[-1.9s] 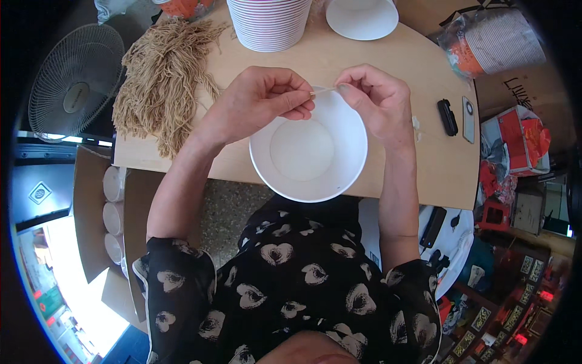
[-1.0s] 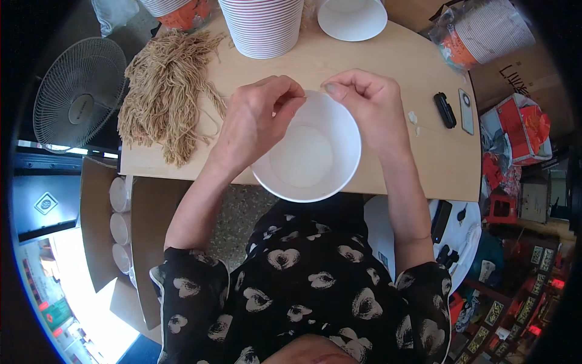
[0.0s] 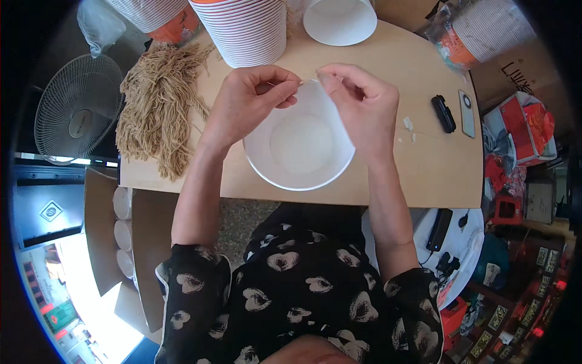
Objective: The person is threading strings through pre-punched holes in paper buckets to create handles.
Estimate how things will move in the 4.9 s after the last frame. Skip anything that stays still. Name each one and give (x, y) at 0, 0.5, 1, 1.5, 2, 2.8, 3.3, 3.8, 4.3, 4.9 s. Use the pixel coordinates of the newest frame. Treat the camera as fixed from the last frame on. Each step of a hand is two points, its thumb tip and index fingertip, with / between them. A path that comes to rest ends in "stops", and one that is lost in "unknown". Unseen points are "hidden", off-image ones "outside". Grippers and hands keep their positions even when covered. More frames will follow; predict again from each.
orange paper bucket with white interior: (299, 136) (317, 118) (311, 133) (310, 133) (310, 132) (302, 134) stops
piece of tan twine: (309, 81) (301, 68) (305, 79) (302, 76) (308, 71) (300, 84) (304, 84) stops
left hand: (293, 84)/(296, 84) (289, 85)/(291, 83) (299, 85)/(299, 82) (299, 83)/(297, 67) (292, 81)/(295, 79) (296, 83)/(298, 84) stops
right hand: (324, 78)/(325, 75) (314, 58)/(312, 52) (313, 69)/(307, 64) (308, 73)/(304, 72) (317, 59)/(307, 55) (306, 94)/(309, 90) (306, 95)/(312, 90) (310, 93)/(311, 90) stops

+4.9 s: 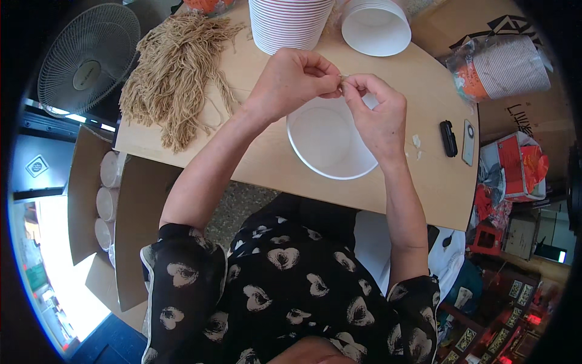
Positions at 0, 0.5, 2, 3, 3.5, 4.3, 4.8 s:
piece of tan twine: (342, 81) (344, 84) (341, 87) (342, 87) (343, 78) (352, 82) (370, 82)
left hand: (336, 80)/(335, 79) (337, 85)/(335, 79) (336, 88)/(337, 80) (337, 90)/(335, 85) (336, 84)/(339, 72) (344, 82)/(343, 80) (321, 91)/(320, 84)
right hand: (347, 88)/(348, 85) (350, 82)/(346, 85) (347, 88)/(343, 80) (350, 89)/(348, 83) (360, 81)/(358, 80) (360, 87)/(364, 85) (416, 87)/(416, 86)

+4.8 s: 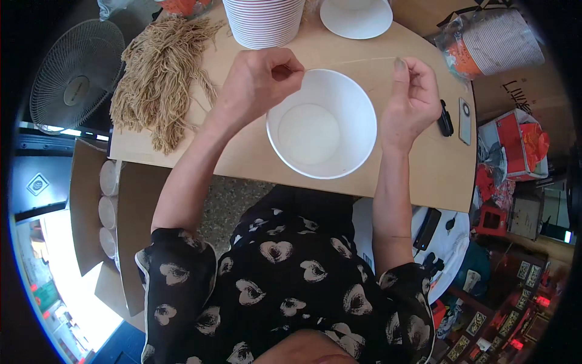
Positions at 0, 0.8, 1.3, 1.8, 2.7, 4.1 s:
orange paper bucket with white interior: (321, 124) (302, 79) (306, 81) (306, 81) (334, 107) (325, 106)
piece of tan twine: (347, 62) (334, 110) (324, 130) (292, 171) (269, 131) (318, 126)
left hand: (299, 77)/(297, 70) (257, 59)/(251, 55) (366, 201)/(380, 157) (314, 220)/(318, 214) (248, 128)/(248, 124) (310, 129)/(308, 125)
right hand: (395, 61)/(396, 61) (404, 180)/(404, 181) (353, 198)/(351, 196) (346, 228)/(345, 228) (328, 141)/(328, 129) (331, 133)/(329, 120)

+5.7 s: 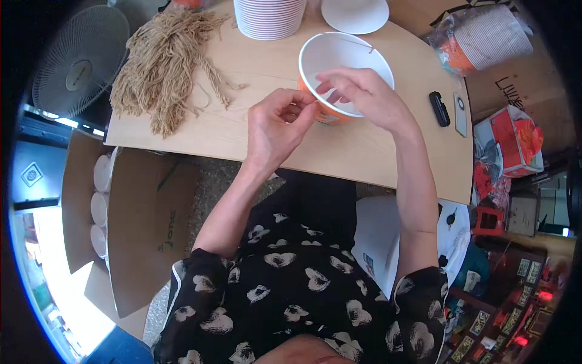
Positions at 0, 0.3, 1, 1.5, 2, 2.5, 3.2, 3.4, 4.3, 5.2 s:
orange paper bucket with white interior: (344, 76) (352, 80) (360, 86) (361, 86) (360, 86) (357, 82) (355, 75) (358, 72) (360, 61) (372, 62)
piece of tan twine: (317, 103) (318, 101) (326, 118) (326, 118) (327, 118) (333, 59) (363, 54) (353, 73) (352, 78) (357, 77)
left hand: (316, 107)/(311, 102) (314, 105)/(310, 99) (322, 120)/(319, 114) (320, 121)/(318, 115) (319, 123)/(316, 117) (325, 38)/(326, 29) (374, 49)/(382, 50) (365, 54)/(375, 41) (335, 78)/(336, 83) (346, 82)/(352, 77)
right hand: (338, 76)/(324, 79) (338, 106)/(335, 110) (345, 112)/(329, 102) (340, 110)/(329, 104) (340, 117)/(333, 117) (333, 96)/(333, 93) (361, 90)/(362, 82) (354, 90)/(358, 85) (367, 85)/(368, 87) (371, 74)/(363, 76)

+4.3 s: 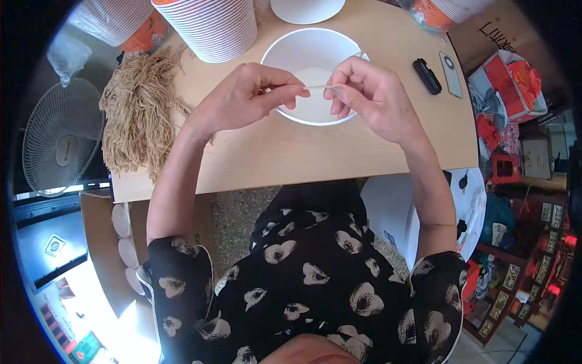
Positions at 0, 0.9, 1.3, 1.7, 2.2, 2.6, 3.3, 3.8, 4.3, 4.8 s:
piece of tan twine: (317, 87) (322, 87) (315, 85) (310, 84) (306, 83) (311, 91) (290, 89) (297, 79) (303, 72) (301, 80)
left hand: (300, 94)/(304, 96) (311, 96)/(317, 88) (305, 95)/(305, 75) (301, 93)/(298, 68) (303, 89)/(303, 73) (300, 90)/(301, 85) (286, 76)/(294, 74) stops
right hand: (334, 91)/(336, 93) (335, 79)/(328, 83) (325, 77)/(319, 75) (316, 75)/(312, 75) (310, 78)/(308, 77) (312, 59)/(308, 57) (303, 89)/(313, 79) (300, 88)/(307, 81) (306, 82)/(307, 76) (308, 86)/(310, 79)

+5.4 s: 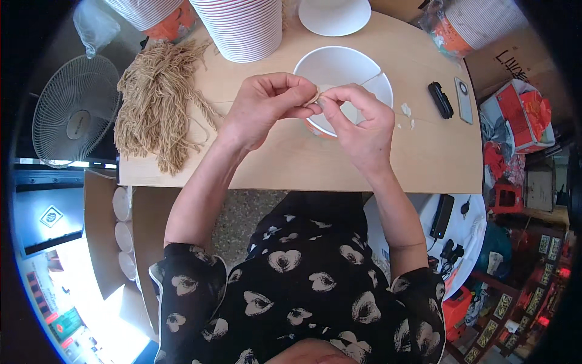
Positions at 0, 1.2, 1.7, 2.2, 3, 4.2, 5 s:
piece of tan twine: (317, 96) (323, 98) (324, 96) hidden hidden hidden (325, 109)
left hand: (309, 88)/(313, 91) (313, 92)/(316, 92) (315, 98)/(317, 96) (320, 105)/(319, 98) (315, 101)/(318, 100) (314, 106)/(314, 100) (318, 111)/(316, 106)
right hand: (324, 101)/(327, 100) (330, 103)/(332, 101) (330, 102)/(333, 100) (332, 97)/(329, 101) (330, 96)/(324, 89) (326, 106)/(322, 94) (329, 108)/(326, 101)

